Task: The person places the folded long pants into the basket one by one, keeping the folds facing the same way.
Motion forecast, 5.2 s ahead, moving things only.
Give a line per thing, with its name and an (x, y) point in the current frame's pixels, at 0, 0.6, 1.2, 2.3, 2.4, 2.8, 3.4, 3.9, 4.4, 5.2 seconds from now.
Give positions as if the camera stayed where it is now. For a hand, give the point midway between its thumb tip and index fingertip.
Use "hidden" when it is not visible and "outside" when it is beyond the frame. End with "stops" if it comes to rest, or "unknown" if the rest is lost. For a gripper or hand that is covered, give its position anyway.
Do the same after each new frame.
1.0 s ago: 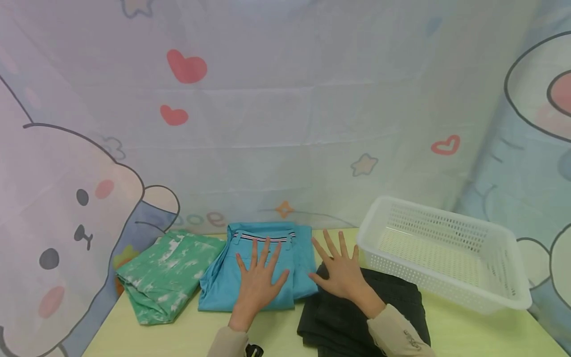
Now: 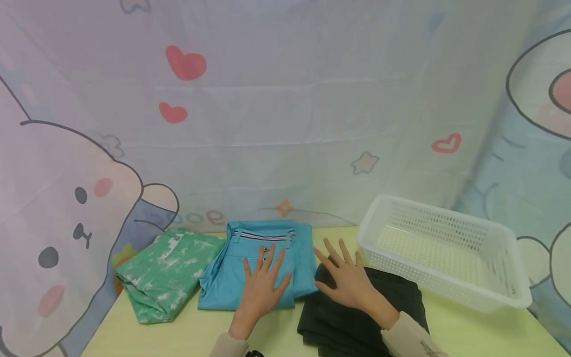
right hand: (312, 261) (323, 270) (329, 274) (354, 277) (356, 278) (367, 284) (382, 292) (392, 299) (399, 298) (414, 301)

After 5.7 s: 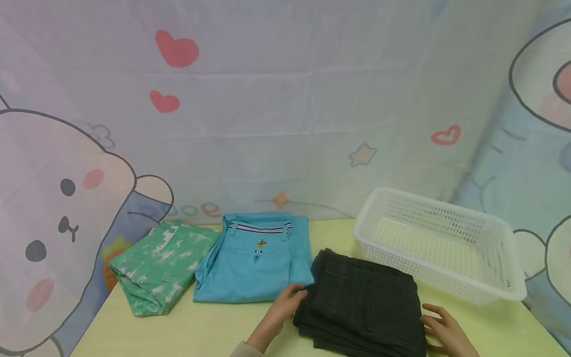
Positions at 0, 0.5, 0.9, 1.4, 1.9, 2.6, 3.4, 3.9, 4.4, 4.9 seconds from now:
right hand: (410, 299) (407, 299) (409, 298) (409, 300) (405, 304) (407, 305) (406, 304) (398, 301) (393, 299) (390, 295)

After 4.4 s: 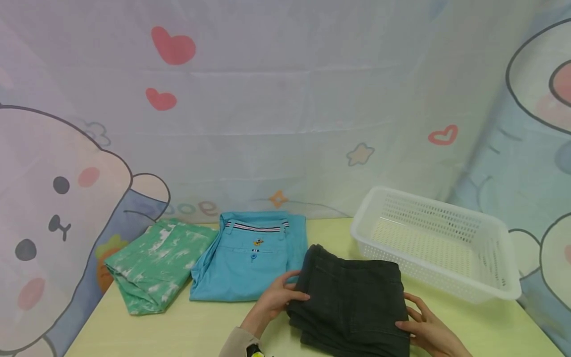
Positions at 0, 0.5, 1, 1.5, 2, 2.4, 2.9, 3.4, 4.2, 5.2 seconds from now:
folded black pants: (350, 301) (347, 300) (349, 297) (348, 297) (344, 297) (343, 297) (348, 293) (353, 289) (358, 284) (373, 274)
left hand: (303, 277) (302, 282) (301, 279) (301, 276) (294, 277) (291, 276) (292, 275) (295, 272) (297, 268) (308, 255)
right hand: (390, 298) (386, 294) (388, 291) (389, 292) (385, 292) (383, 289) (388, 285) (392, 280) (397, 276) (415, 267)

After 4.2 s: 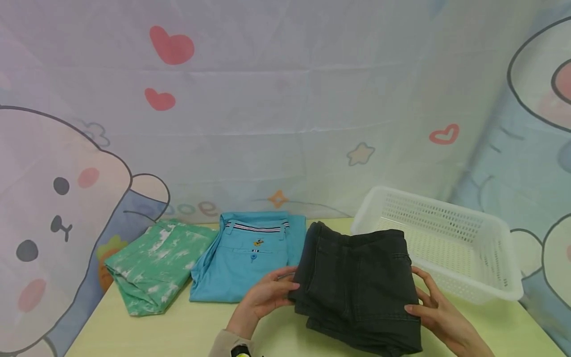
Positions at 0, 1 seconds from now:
folded black pants: (359, 285) (374, 275)
left hand: (297, 269) (308, 255)
right hand: (398, 276) (416, 268)

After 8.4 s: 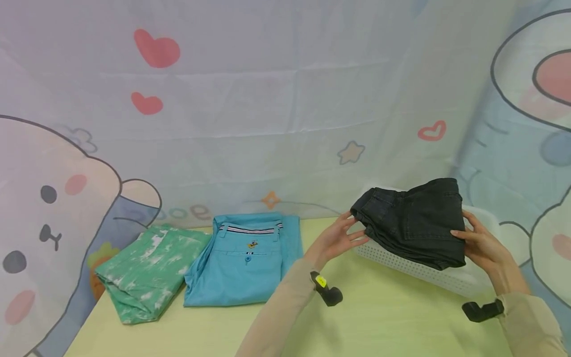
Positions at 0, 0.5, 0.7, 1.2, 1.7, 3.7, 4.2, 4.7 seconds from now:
folded black pants: (415, 222) (417, 222) (417, 224) (418, 222) (418, 223) hidden hidden (415, 244)

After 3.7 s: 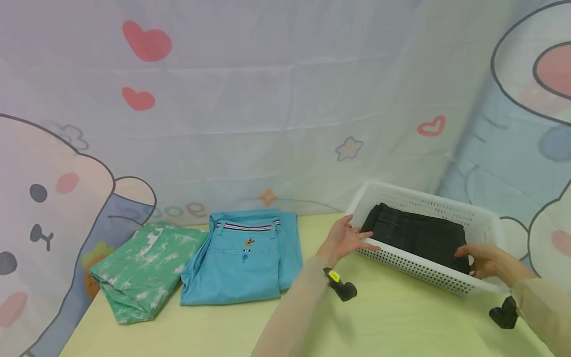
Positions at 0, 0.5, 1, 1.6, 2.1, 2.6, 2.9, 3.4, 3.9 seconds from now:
left hand: (344, 217) (344, 218) (344, 217) (347, 217) (344, 220) (345, 229) (341, 236) (332, 246) (323, 252)

